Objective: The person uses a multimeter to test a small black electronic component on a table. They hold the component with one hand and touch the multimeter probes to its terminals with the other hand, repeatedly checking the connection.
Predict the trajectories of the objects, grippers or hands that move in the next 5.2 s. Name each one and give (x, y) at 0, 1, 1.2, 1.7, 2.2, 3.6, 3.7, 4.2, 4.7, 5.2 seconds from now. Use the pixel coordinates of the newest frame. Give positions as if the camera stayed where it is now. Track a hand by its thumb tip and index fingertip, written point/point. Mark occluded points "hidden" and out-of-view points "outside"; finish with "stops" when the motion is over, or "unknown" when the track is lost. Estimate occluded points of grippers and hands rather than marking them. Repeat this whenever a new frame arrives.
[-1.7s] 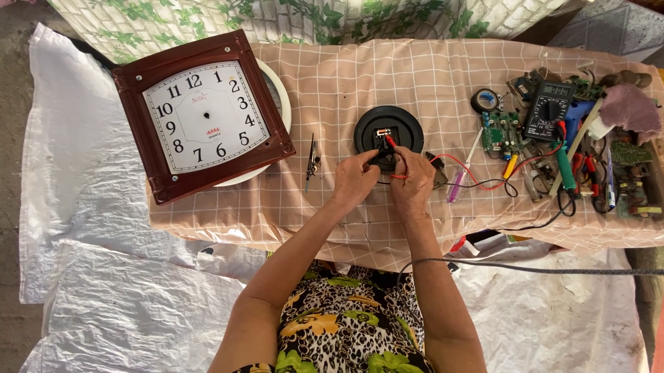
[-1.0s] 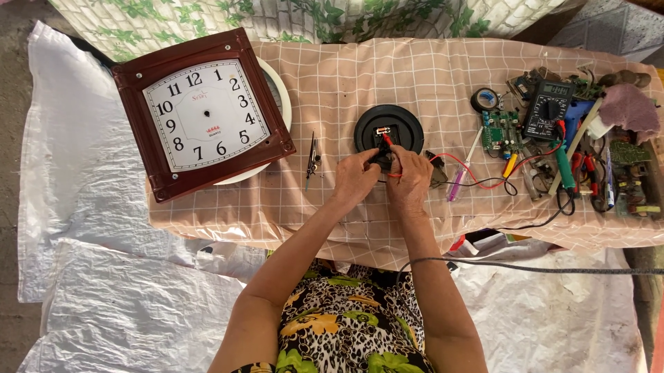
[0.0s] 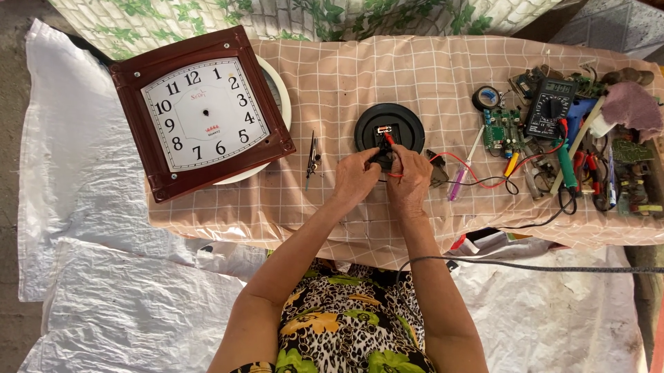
red multimeter probe: (390, 140) (390, 141) (392, 141) (400, 142) (397, 141) (407, 133) stops
black multimeter probe: (378, 154) (378, 154) (379, 155) (381, 155) (378, 155) (377, 152) (376, 150) (370, 144) (372, 138) (371, 139)
left hand: (374, 166)/(379, 149) (375, 165)/(380, 149) (376, 165)/(381, 148) (375, 166)/(381, 149) (376, 165)/(381, 149) (373, 162)/(380, 148) (372, 161)/(378, 147) (359, 157)/(367, 145) (365, 149)/(372, 138) (361, 150)/(369, 139)
right hand: (395, 153)/(391, 146) (395, 154)/(391, 146) (395, 157)/(391, 147) (404, 158)/(401, 146) (401, 155)/(399, 144) (419, 134)/(411, 130) (418, 134)/(411, 130) (420, 135)/(413, 130) stops

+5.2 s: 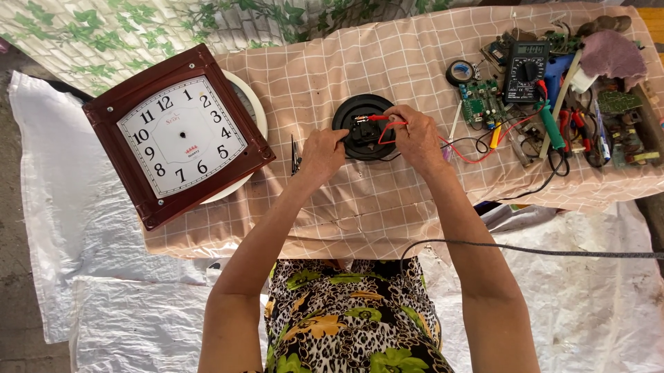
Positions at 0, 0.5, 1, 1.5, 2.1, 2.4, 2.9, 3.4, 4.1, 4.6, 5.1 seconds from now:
right hand: (393, 115)/(384, 113) (389, 115)/(381, 114) (388, 116)/(380, 114) (391, 117)/(383, 114) (395, 120)/(388, 115) (394, 125)/(388, 121) (395, 128)/(389, 124) (398, 122)/(390, 118) (396, 123)/(388, 120) (392, 125)/(383, 120) (386, 127)/(378, 124)

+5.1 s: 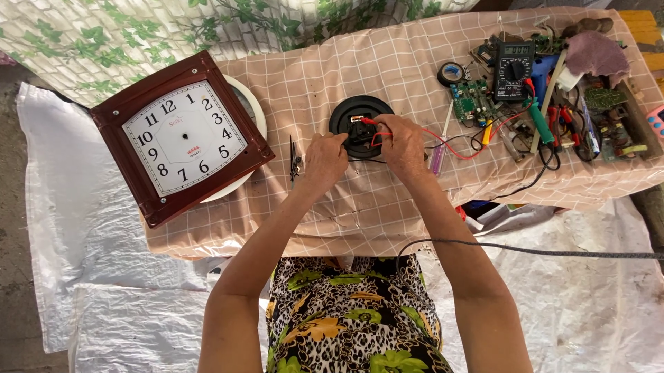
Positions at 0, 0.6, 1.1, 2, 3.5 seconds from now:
left hand: (341, 150)/(346, 139) (342, 149)/(346, 137) (342, 149)/(346, 138) (347, 141)/(349, 132) (336, 143)/(340, 151)

